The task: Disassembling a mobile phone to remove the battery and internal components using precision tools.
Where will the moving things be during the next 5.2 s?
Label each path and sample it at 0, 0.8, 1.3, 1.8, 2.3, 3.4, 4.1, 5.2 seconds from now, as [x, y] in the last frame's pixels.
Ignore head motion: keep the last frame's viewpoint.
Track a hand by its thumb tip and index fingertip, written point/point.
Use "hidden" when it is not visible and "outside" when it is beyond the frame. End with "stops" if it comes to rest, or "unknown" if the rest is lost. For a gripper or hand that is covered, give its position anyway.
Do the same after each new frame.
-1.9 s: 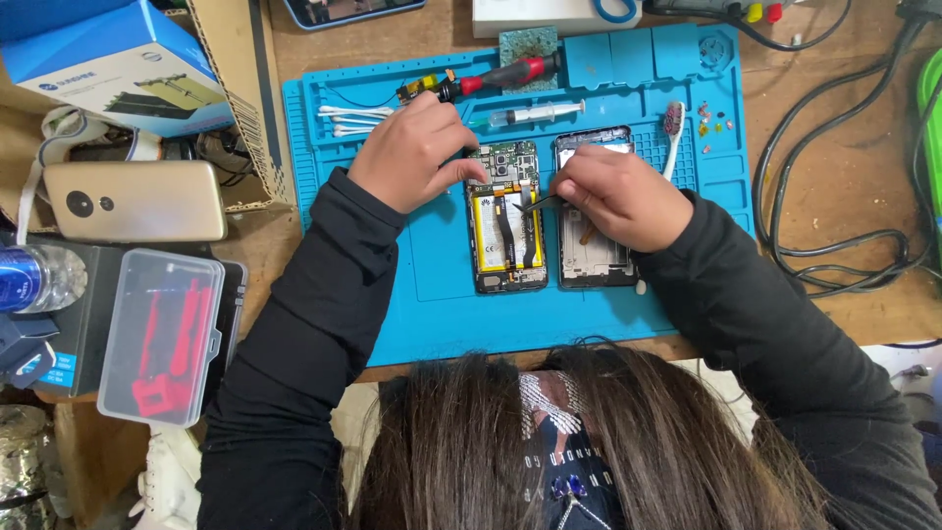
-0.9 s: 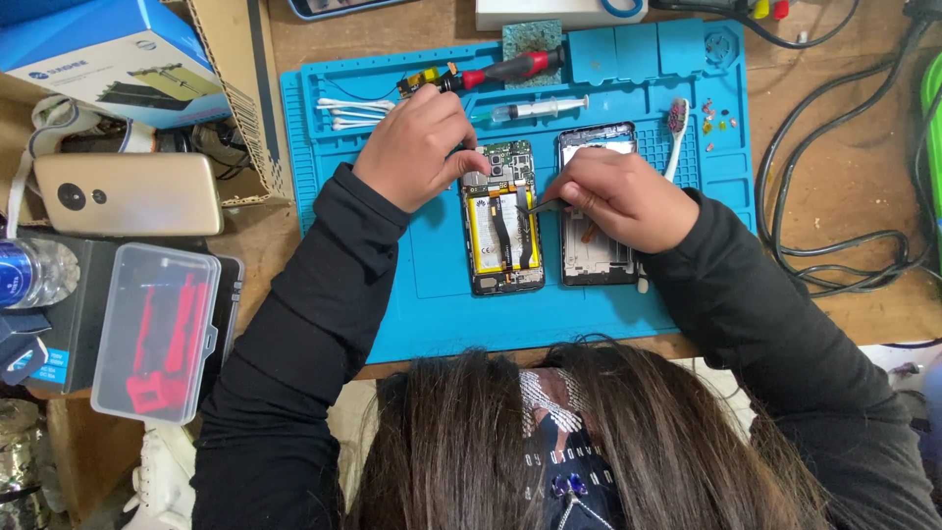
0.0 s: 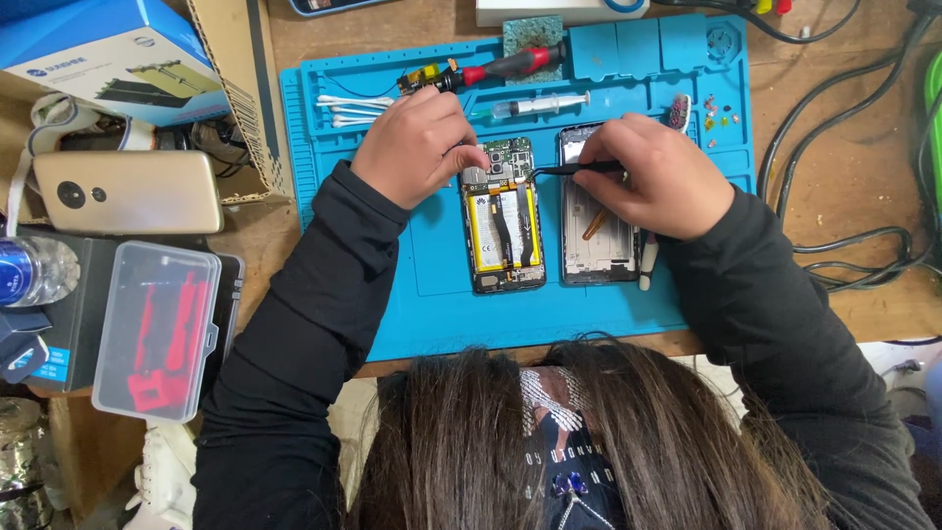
black curved tweezers: [581, 168] [583, 176] [526, 146] [502, 87] [516, 84] stops
left hand: [492, 160]/[466, 148] [492, 162]/[466, 149] [473, 196]/[455, 142] [467, 202]/[441, 150] [466, 202]/[440, 150] [466, 201]/[440, 149] [459, 191]/[447, 151] [472, 202]/[445, 151]
right hand: [583, 178]/[589, 159] [573, 181]/[586, 169] [533, 130]/[544, 127] [496, 83]/[485, 89] [511, 74]/[507, 73] [512, 71]/[510, 73] [518, 59]/[514, 70] [518, 64]/[519, 63]

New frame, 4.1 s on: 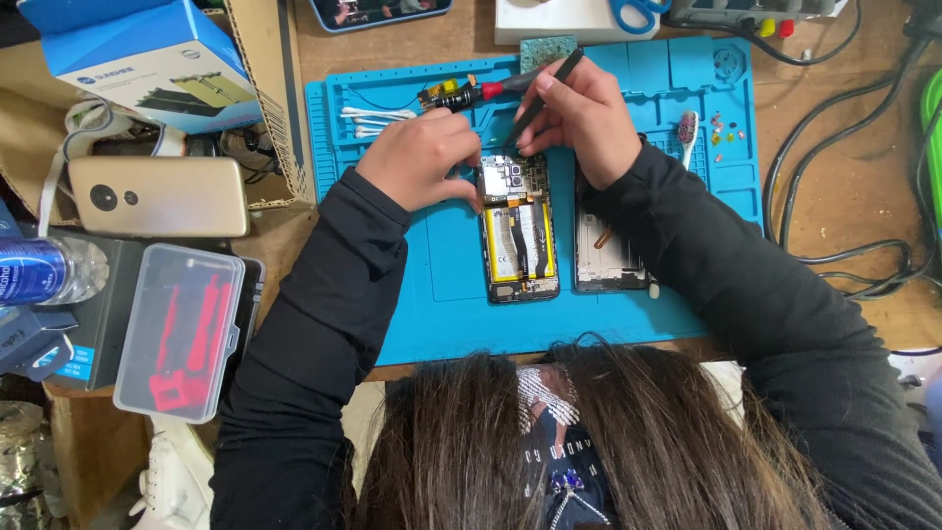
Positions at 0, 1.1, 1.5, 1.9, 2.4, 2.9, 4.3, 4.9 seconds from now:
black curved tweezers: [543, 97] [538, 99] [538, 98] [532, 101] [527, 100] [522, 118] [387, 183] [524, 121]
green phone motherboard: [514, 177] [514, 180] [517, 179] [517, 179] [518, 179] [515, 179] [397, 236] [421, 236]
left hand: [477, 202]/[466, 162] [489, 212]/[466, 163] [488, 211]/[468, 164] [490, 212]/[468, 165] [495, 209]/[477, 166] [497, 212]/[471, 164] [397, 200]/[335, 159] [424, 132]/[375, 155]
right hand: [539, 77]/[534, 88] [539, 83]/[540, 81] [532, 88]/[543, 82] [514, 107]/[528, 90] [510, 125]/[520, 105] [504, 149]/[524, 134] [375, 204]/[383, 188] [502, 130]/[515, 111]

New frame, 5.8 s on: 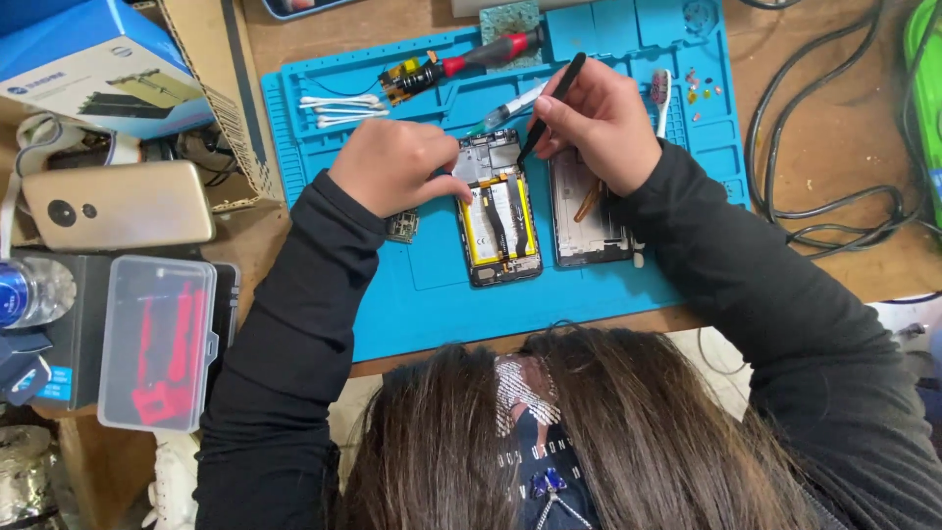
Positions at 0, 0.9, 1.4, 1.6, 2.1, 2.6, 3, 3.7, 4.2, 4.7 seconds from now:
black curved tweezers: [552, 107] [553, 113] [554, 114] [546, 122] [541, 126] [586, 69] [525, 92] [516, 90] [496, 112] [482, 127]
green phone motherboard: [400, 225] [400, 225] [400, 225] [400, 225] [400, 225] [400, 225] [385, 221] [356, 212] stops
yellow-edged phone battery: [497, 221] [497, 221] [497, 221] [497, 221] [499, 222] [509, 116] [460, 145] [449, 147] [441, 178] [436, 204]
silver metal shield bracket: [348, 230] [348, 230] [348, 230] [348, 230] [348, 230] [348, 230] [348, 230] [348, 230] [348, 230] [336, 206]
left hand: [474, 197]/[438, 166] [474, 204]/[439, 170] [474, 202]/[441, 174] [483, 213]/[450, 190] [477, 190]/[444, 169] [416, 135]/[364, 139] [384, 256]/[377, 187] [353, 239]/[327, 198] [386, 214]/[378, 162] [383, 186]/[325, 158]
right hand: [538, 104]/[543, 96] [540, 112]/[545, 110] [542, 106]/[542, 108] [530, 125]/[534, 123] [519, 137]/[528, 128] [582, 51]/[589, 69] [521, 76]/[524, 89] [509, 75]/[521, 87] [488, 98]/[499, 105] [471, 118]/[484, 124]

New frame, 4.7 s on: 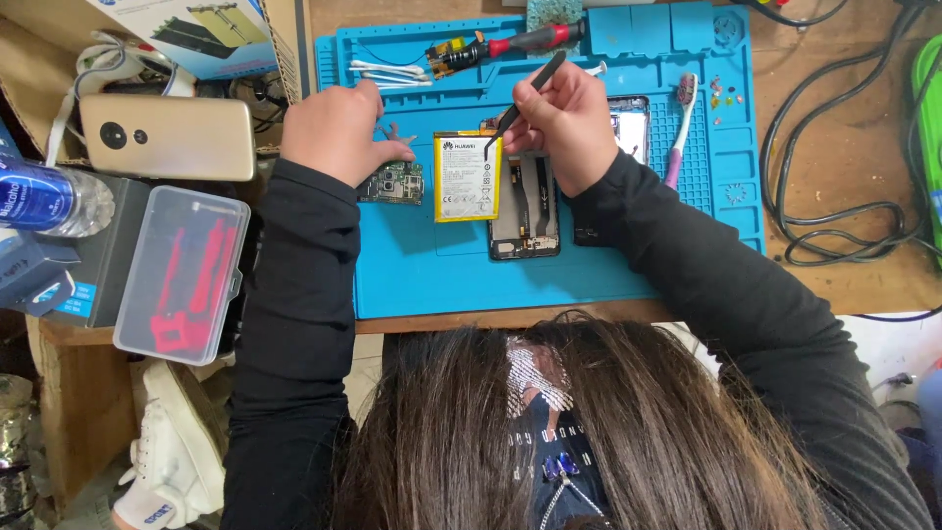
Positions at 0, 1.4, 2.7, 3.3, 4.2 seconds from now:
black curved tweezers: [525, 97] [524, 103] [510, 114] stops
green phone motherboard: [391, 183] [391, 183] [401, 181] [386, 161] [397, 216]
yellow-edged phone battery: [467, 177] [468, 184] [478, 200] stops
silver metal shield bracket: [395, 137] [394, 131] hidden hidden [373, 121]
left hand: [417, 154]/[367, 120] [382, 115]/[376, 103] [414, 218]/[404, 164] [407, 186]/[381, 136] [465, 198]/[434, 164]
right hand: [517, 86]/[527, 95] [516, 91]/[527, 100] [498, 104]/[512, 107] [498, 105]/[512, 108] [496, 108]/[510, 114]

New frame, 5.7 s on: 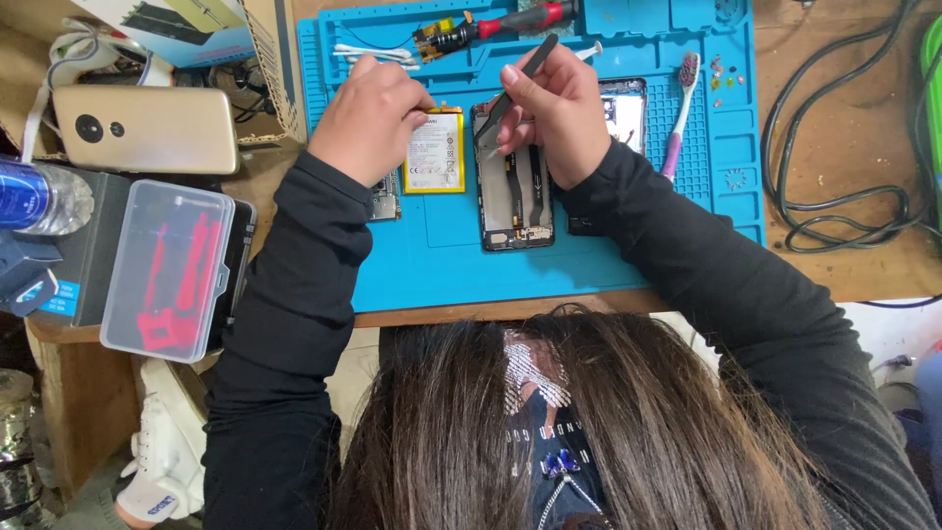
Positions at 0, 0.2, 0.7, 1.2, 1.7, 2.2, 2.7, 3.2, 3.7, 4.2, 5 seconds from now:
black curved tweezers: [514, 87] [516, 85] [519, 87] [569, 61] [619, 86] [641, 109] [605, 155] [611, 165] stops
yellow-edged phone battery: [433, 152] [434, 152] [441, 154] [436, 133] stops
left hand: [428, 113]/[423, 107] [427, 121]/[430, 101] [449, 191]/[463, 106] [471, 201]/[484, 117] [519, 250]/[552, 137] [522, 241]/[560, 152] [529, 245]/[545, 185] [513, 250]/[548, 181] stops
right hand: [505, 72]/[513, 78] [508, 71]/[516, 78] [509, 73]/[517, 79] [567, 39]/[566, 52] [613, 71]/[615, 71] [628, 109]/[626, 105] [584, 154]/[586, 154] [586, 164]/[600, 165] stops

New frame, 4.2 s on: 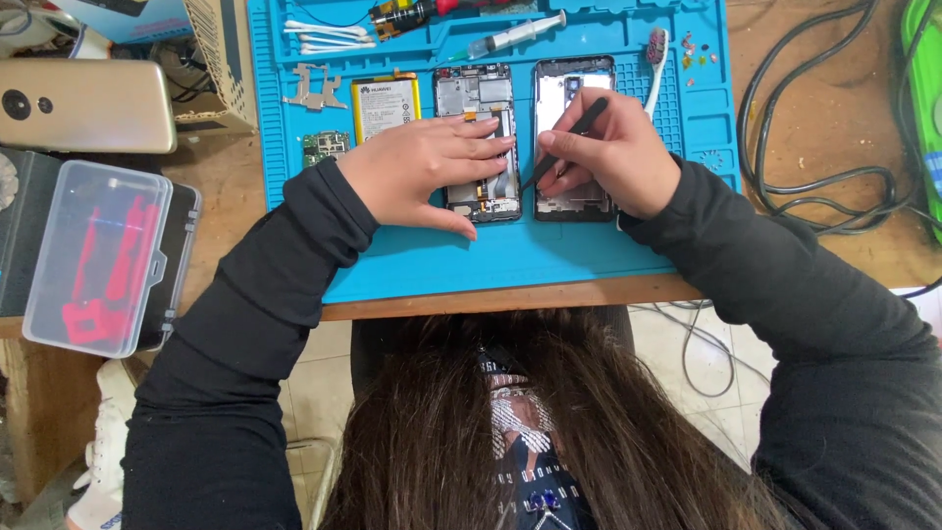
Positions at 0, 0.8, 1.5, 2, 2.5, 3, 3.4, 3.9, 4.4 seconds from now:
black curved tweezers: [567, 141] [566, 140] [559, 137] [563, 131] [553, 125] [531, 142] [530, 144] [538, 124] [403, 143]
small black and silver cover plate: [499, 206] [499, 206] [499, 206] [483, 191] [484, 192] [490, 196] [488, 193] [472, 161] [381, 207]
left hand: [471, 239]/[507, 161] [472, 237]/[508, 161] [474, 236]/[508, 162] [473, 236]/[509, 159] [464, 211]/[494, 131] [465, 204]/[490, 137] [471, 209]/[484, 145] [296, 85]/[277, 13] [294, 57]/[295, 40]
right hand: [540, 138]/[558, 137] [540, 137]/[555, 137] [540, 131]/[553, 130] [542, 124]/[554, 125] [547, 113]/[553, 114] [517, 142]/[528, 131] [512, 147]/[520, 138] [515, 119]/[537, 117] [376, 151]/[401, 135]

